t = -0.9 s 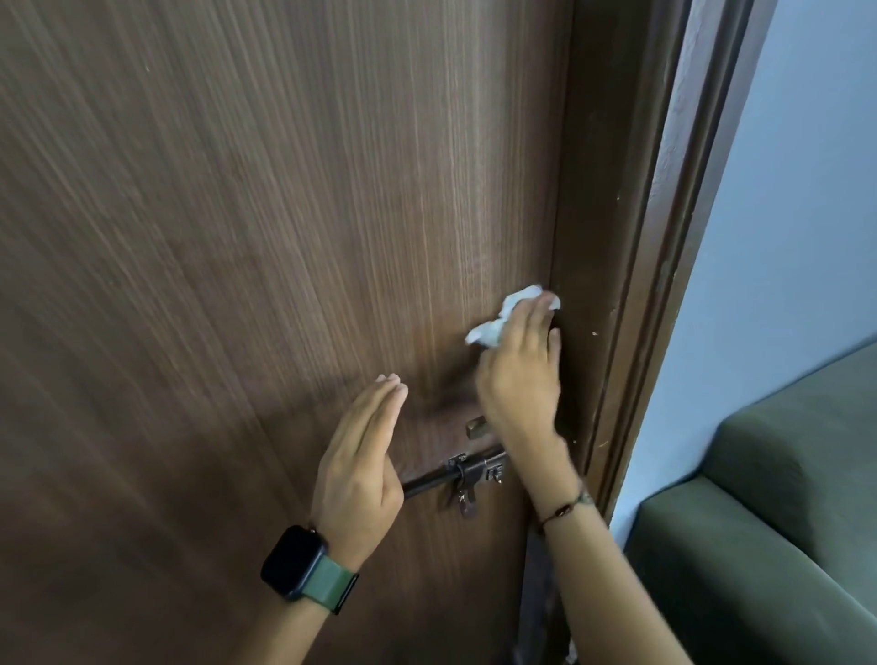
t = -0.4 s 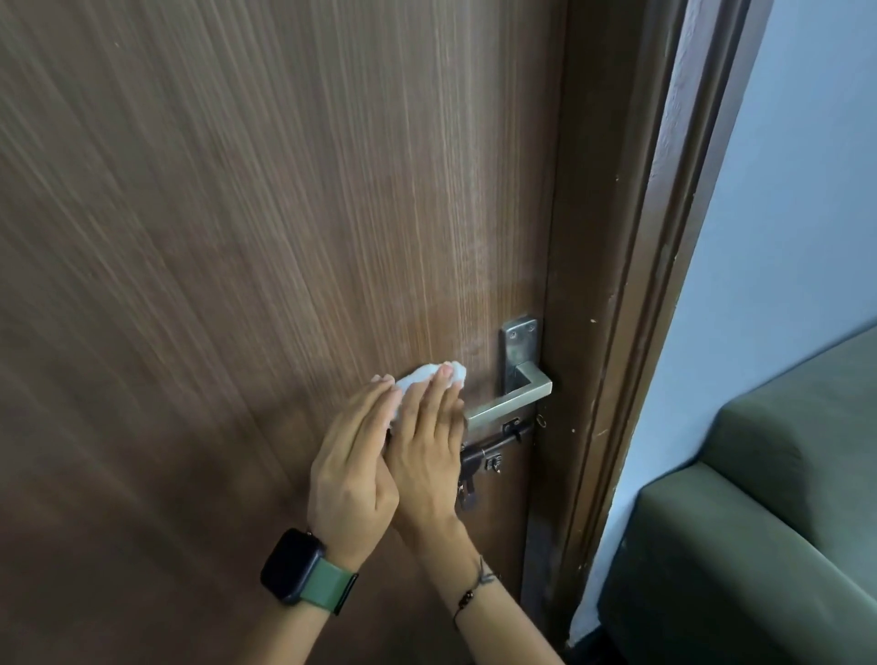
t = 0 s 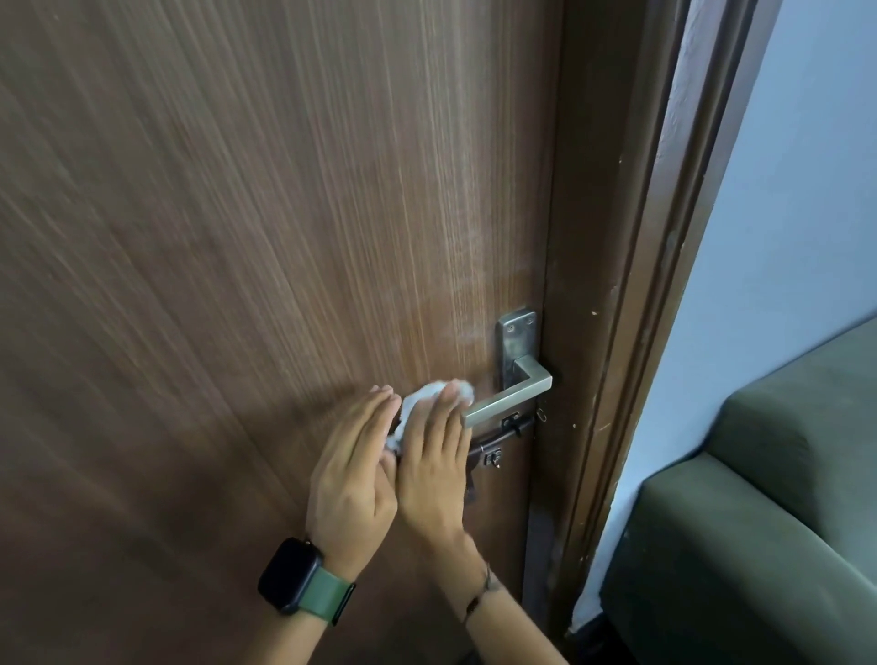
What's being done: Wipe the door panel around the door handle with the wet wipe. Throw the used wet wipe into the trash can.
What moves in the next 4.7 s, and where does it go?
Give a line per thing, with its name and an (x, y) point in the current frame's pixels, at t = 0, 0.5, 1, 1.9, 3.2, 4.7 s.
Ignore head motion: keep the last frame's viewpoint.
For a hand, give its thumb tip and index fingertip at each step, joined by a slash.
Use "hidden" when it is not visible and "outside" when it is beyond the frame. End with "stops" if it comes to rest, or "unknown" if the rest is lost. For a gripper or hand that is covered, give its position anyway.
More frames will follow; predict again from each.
white wet wipe: (428, 403) (460, 438) (494, 430) (397, 462) outside outside
left hand: (364, 437)/(386, 396) (374, 439)/(400, 393) (363, 465)/(389, 416) (315, 470)/(349, 405) unknown
right hand: (390, 424)/(426, 395) (457, 443)/(482, 432) (513, 423)/(512, 416) (406, 502)/(397, 468) outside outside

